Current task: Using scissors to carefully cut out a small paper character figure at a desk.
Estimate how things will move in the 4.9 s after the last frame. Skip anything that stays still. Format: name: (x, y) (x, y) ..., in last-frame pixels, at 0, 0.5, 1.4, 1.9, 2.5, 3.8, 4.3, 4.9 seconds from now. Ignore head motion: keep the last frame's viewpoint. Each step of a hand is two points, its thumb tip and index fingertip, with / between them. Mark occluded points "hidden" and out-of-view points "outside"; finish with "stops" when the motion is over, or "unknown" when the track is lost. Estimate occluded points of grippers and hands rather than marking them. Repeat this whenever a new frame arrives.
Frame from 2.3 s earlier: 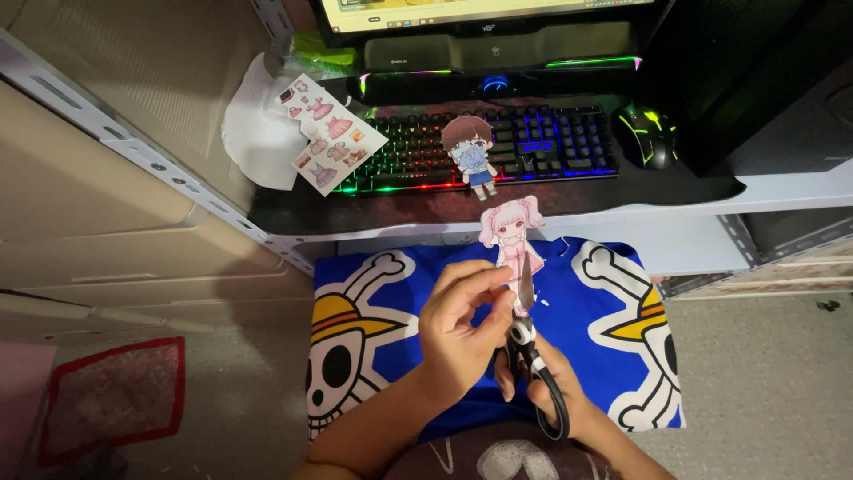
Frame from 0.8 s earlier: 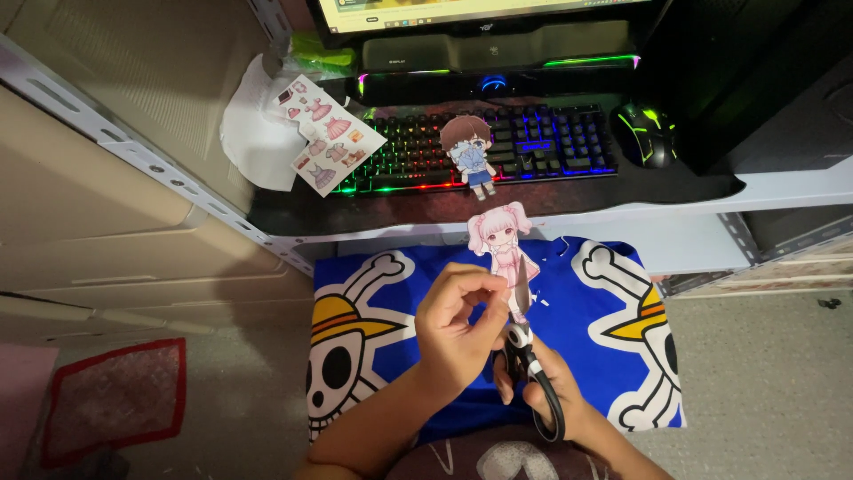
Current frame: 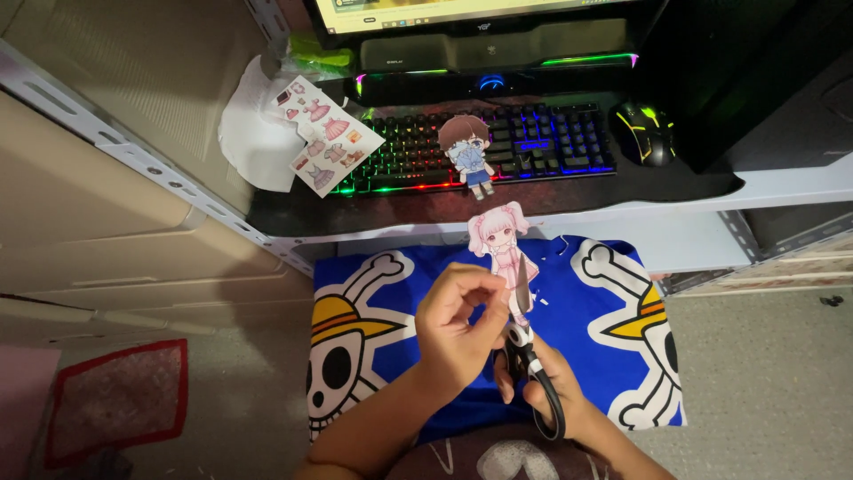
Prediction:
pink-haired paper girl cutout: (507, 257) (513, 264) (499, 283) (489, 293) (490, 298) (509, 273) (507, 273) (497, 290)
left hand: (507, 292)/(503, 285) (509, 291)/(504, 283) (512, 302)/(491, 260) (514, 296)/(503, 316) (510, 302)/(504, 303) (515, 295)/(485, 284) (514, 293)/(485, 283) (516, 301)/(509, 281)
right hand: (533, 390)/(489, 343) (542, 394)/(491, 341) (560, 399)/(500, 341) (560, 390)/(495, 349) (559, 386)/(488, 334) (545, 389)/(491, 341) (545, 388)/(491, 340) (563, 388)/(493, 342)

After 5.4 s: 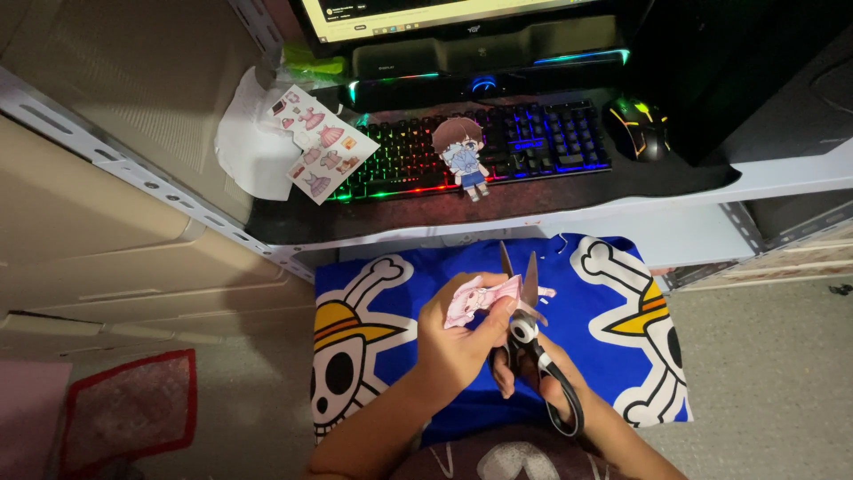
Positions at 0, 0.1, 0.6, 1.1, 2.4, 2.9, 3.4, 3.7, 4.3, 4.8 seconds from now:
pink-haired paper girl cutout: (489, 297) (488, 300) (489, 299) (490, 300) (487, 303) (493, 296) (497, 292) (493, 284) (523, 301) (526, 299)
black-and-white handled scissors: (526, 336) (526, 336) (525, 335) (527, 335) (526, 338) (597, 293) (600, 300) (557, 311) (592, 294) (596, 291)
left hand: (507, 301)/(503, 287) (508, 300)/(504, 287) (505, 304)/(494, 283) (508, 306)/(494, 283) (505, 311)/(490, 288) (511, 306)/(505, 279) (514, 309)/(507, 266) (503, 302)/(495, 258) (500, 301)/(501, 284) (522, 339)/(513, 285)
right hand: (551, 384)/(492, 346) (551, 386)/(493, 347) (550, 385)/(489, 342) (544, 384)/(487, 339) (534, 395)/(503, 310) (544, 336)/(554, 288) (539, 330)/(564, 298) (516, 351)/(527, 310) (535, 323)/(560, 292) (538, 315)/(565, 282)

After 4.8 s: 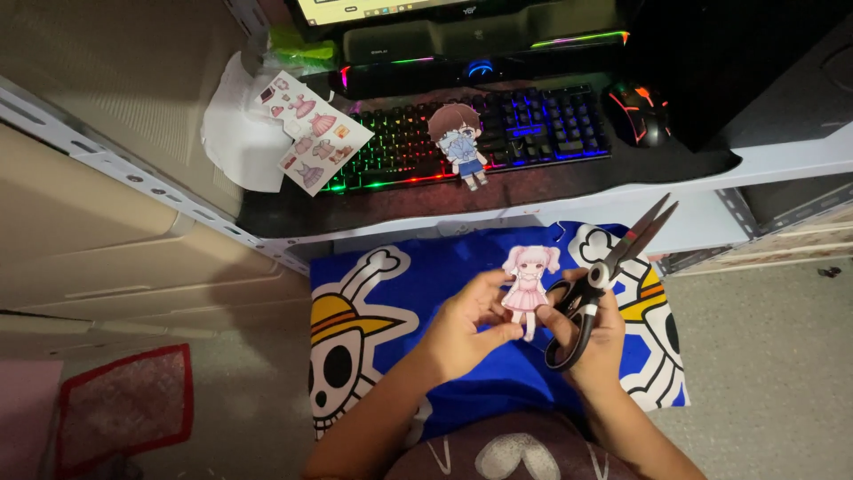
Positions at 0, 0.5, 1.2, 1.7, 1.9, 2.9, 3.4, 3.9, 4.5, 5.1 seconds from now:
pink-haired paper girl cutout: (526, 291) (524, 299) (513, 301) (519, 312) (522, 313) stops
black-and-white handled scissors: (597, 281) (595, 288) (561, 327) (554, 343) stops
left hand: (523, 332)/(514, 277) (516, 308)/(515, 265) (510, 306)/(502, 264) (519, 315)/(516, 273) (524, 319)/(522, 277) stops
right hand: (538, 307)/(566, 273) (537, 317)/(564, 281) (554, 379)/(533, 317) (566, 401)/(521, 344) (564, 397)/(519, 332) (560, 398)/(518, 324) (565, 393)/(511, 324) (573, 394)/(507, 338) (575, 399)/(511, 324) (569, 393)/(511, 324)

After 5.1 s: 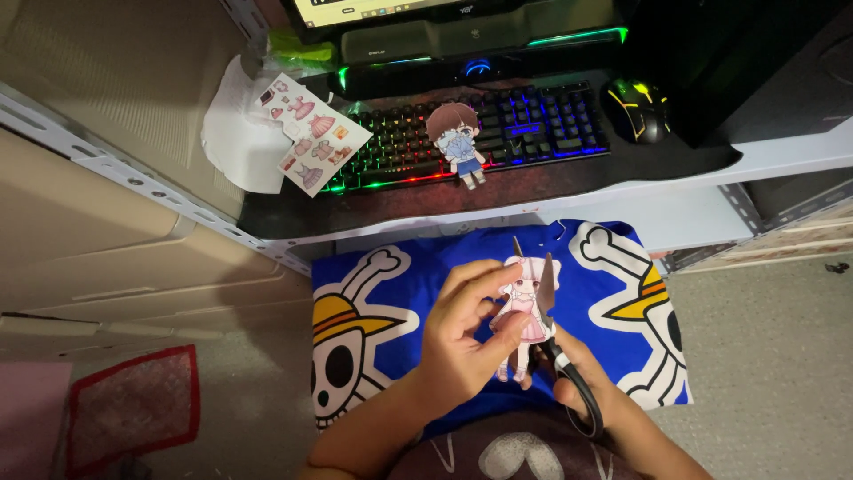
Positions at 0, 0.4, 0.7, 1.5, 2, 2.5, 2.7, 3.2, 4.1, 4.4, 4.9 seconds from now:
left hand: (524, 317)/(515, 271) (518, 312)/(513, 279) (518, 315)/(509, 286) (515, 316)/(509, 289) (512, 315)/(513, 290) (514, 315)/(514, 287) (513, 314)/(512, 287) (513, 315)/(509, 287) (510, 314)/(509, 289) (510, 316)/(504, 289) (508, 320)/(506, 317)
right hand: (564, 389)/(508, 322) (572, 392)/(511, 340) (577, 394)/(511, 341) (578, 396)/(516, 345) (576, 398)/(527, 356) (574, 396)/(518, 347) (577, 395)/(516, 341) (580, 398)/(511, 336) (573, 396)/(522, 350) (574, 397)/(519, 350) (566, 398)/(521, 345)

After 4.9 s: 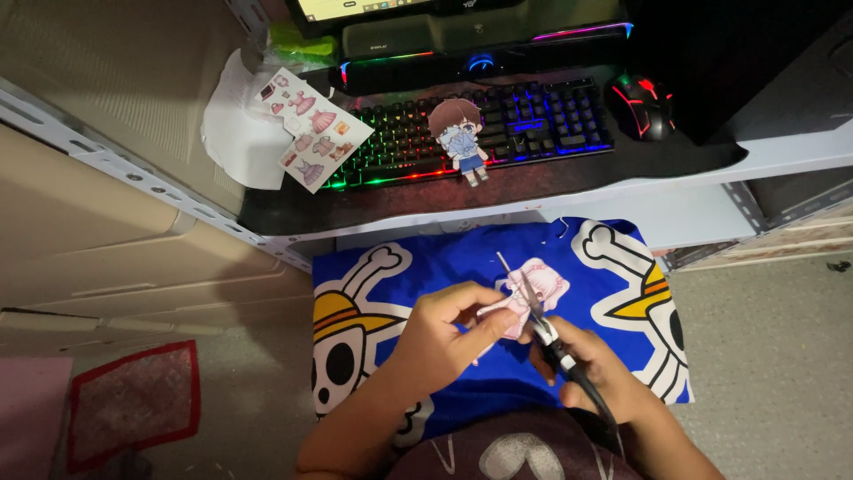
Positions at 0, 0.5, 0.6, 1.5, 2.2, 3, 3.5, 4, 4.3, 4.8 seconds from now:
pink-haired paper girl cutout: (517, 305) (514, 308) (514, 309) (514, 310) (515, 313) (516, 312) (515, 315) (517, 318) stops
right hand: (569, 398)/(523, 344) (571, 398)/(518, 349) (572, 398)/(519, 349) (570, 400)/(514, 343) (569, 396)/(511, 349) (573, 396)/(504, 339) (570, 395)/(504, 340) (566, 394)/(500, 342) (565, 392)/(500, 343) (575, 398)/(494, 323)

